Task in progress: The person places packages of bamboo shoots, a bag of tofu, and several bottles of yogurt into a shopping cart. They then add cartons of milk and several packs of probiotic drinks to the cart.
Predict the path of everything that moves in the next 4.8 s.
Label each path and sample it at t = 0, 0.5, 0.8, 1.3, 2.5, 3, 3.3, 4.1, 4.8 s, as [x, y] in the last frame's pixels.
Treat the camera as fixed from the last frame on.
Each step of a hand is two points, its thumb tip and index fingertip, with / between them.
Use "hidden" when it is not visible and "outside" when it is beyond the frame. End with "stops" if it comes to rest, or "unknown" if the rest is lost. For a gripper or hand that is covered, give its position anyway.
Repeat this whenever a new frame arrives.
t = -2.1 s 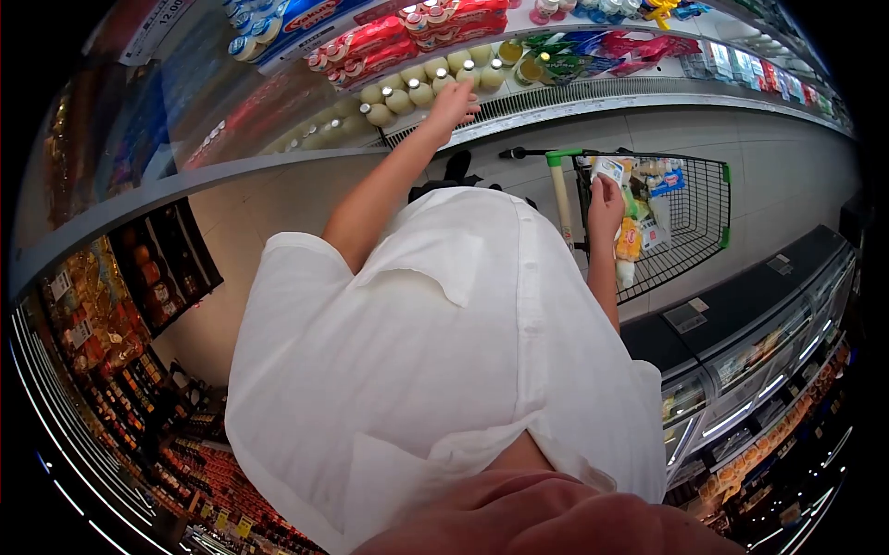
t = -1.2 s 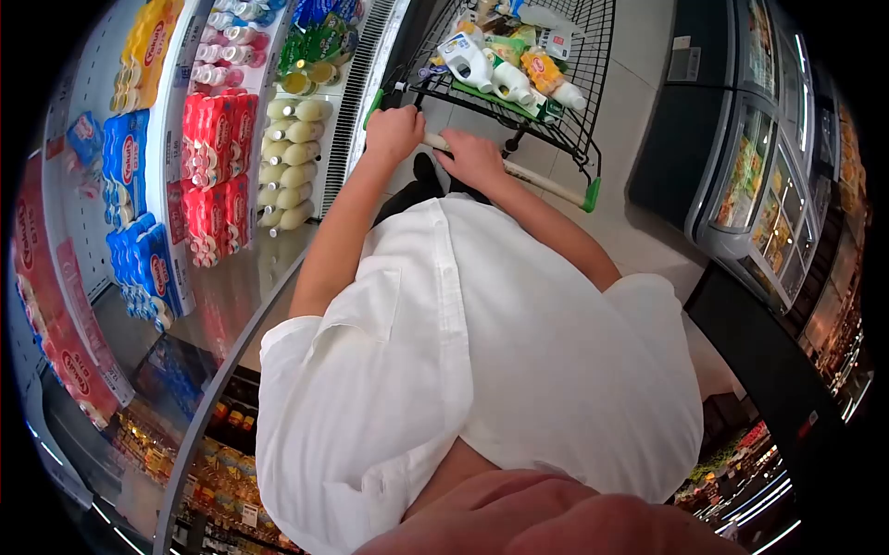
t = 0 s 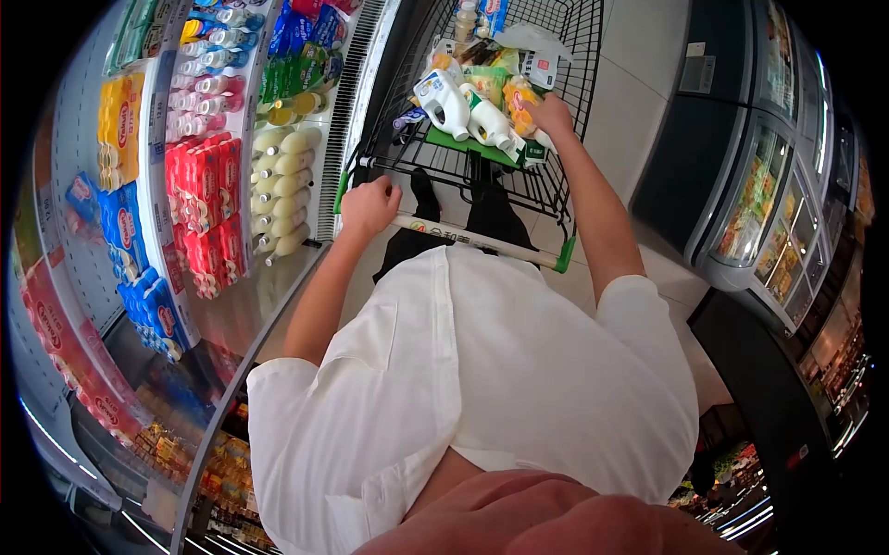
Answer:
wire shopping cart with green trim: [483, 111] [322, 110] stops
yellow Yakult multipack: [522, 104] [519, 100] [470, 97] [435, 110] [380, 81] [282, 235] [250, 277] [230, 334] [229, 317]
blue Yakult multipack: [492, 17] [492, 17] [492, 17] [493, 13] [477, 19] [298, 209] [254, 264] [149, 321] [165, 352]
left hand: [398, 188]/[386, 195] [458, 135]/[455, 140] [476, 76]/[479, 82] [459, 108]/[451, 100] [300, 66]/[377, 28] [223, 273]/[233, 239] [212, 318]/[211, 291] [205, 382]/[183, 329] [213, 360]/[199, 333]
right hand: [519, 100]/[543, 97] [515, 108]/[531, 101] [492, 95]/[486, 95] [468, 28]/[496, 35] [501, 86]/[513, 101] [370, 148]/[354, 193] [253, 211]/[264, 235] [149, 281]/[145, 266] [179, 298]/[145, 274]

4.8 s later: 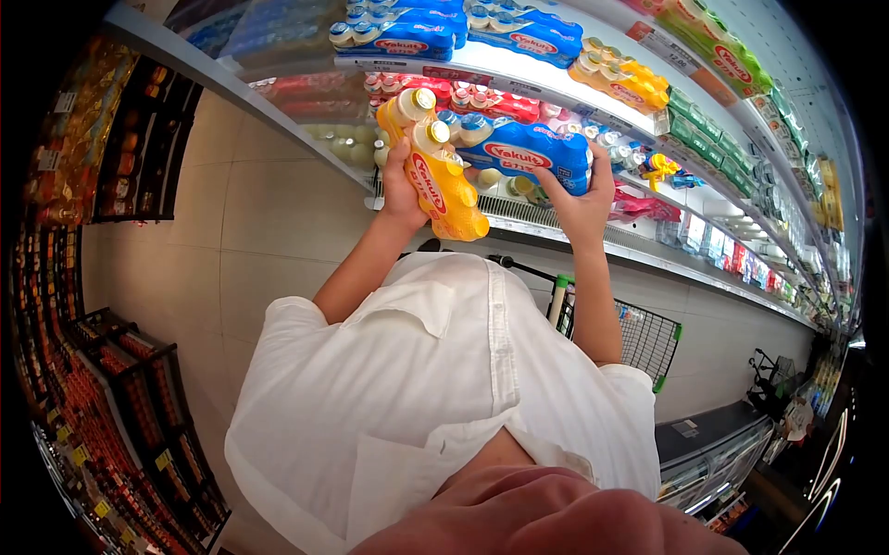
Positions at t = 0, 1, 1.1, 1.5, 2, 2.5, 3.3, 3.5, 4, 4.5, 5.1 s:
yellow Yakult multipack: [433, 169] [417, 160] [429, 139] [433, 116] [391, 154] [390, 142] [402, 148] [394, 157] [391, 163] [384, 165] [411, 148]
blue Yakult multipack: [520, 150] [519, 49] [517, 54] [511, 54] [522, 55] stops
left hand: [389, 137]/[437, 133] [389, 137]/[409, 102] [395, 118]/[424, 100] [395, 95]/[427, 87] [352, 143]/[380, 128] [354, 130]/[382, 114] [362, 130]/[394, 122] [356, 141]/[389, 131] [349, 149]/[381, 138] [344, 152]/[376, 140] [374, 130]/[403, 121]
right hand: [534, 170]/[572, 141] [554, 68]/[560, 42] [549, 71]/[554, 46] [530, 52]/[537, 25] [440, 50]/[457, 10] [427, 51]/[446, 11] [493, 16]/outside [477, 21]/outside [473, 36]/[488, 2] [493, 20]/[503, 4] [540, 105]/[535, 100]

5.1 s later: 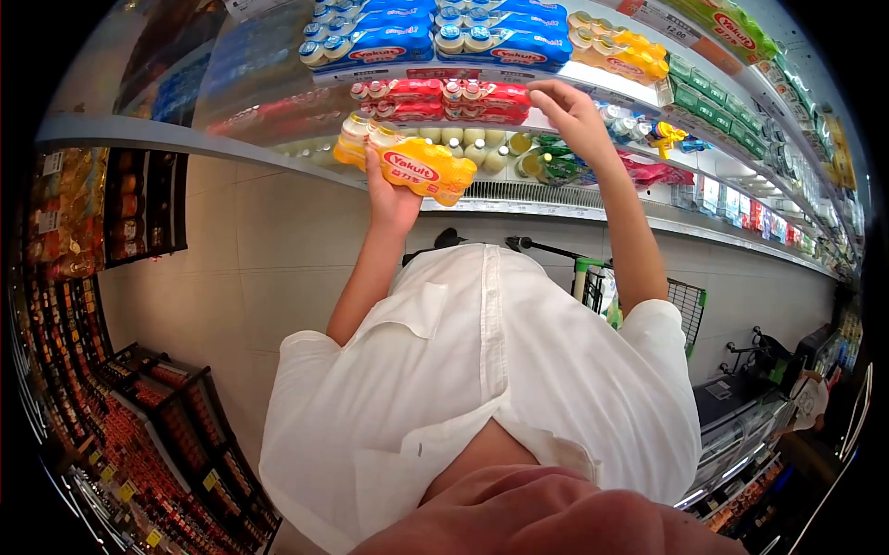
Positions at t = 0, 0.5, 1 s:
yellow Yakult multipack: [406, 161] [476, 131] [595, 123]
left hand: [363, 150]/[393, 133] [433, 132]/[465, 110] [557, 127]/[550, 95]
right hand: [533, 97]/[527, 91] [522, 161]/[515, 166] [630, 146]/[636, 126]

